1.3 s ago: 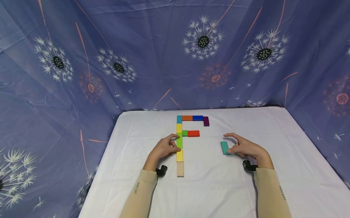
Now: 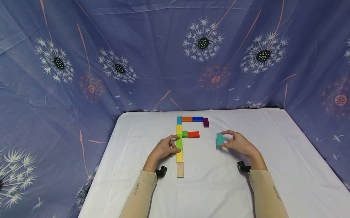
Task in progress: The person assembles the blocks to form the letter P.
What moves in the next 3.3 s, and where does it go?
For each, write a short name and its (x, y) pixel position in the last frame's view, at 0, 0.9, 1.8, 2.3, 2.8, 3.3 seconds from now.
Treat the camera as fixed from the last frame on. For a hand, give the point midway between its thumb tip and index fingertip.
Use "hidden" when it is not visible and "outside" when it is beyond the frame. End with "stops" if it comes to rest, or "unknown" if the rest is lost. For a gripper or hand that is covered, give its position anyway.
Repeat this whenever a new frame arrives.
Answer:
teal rectangular block: (220, 139) (209, 131) (206, 132) stops
right hand: (222, 140) (211, 132) (209, 133) stops

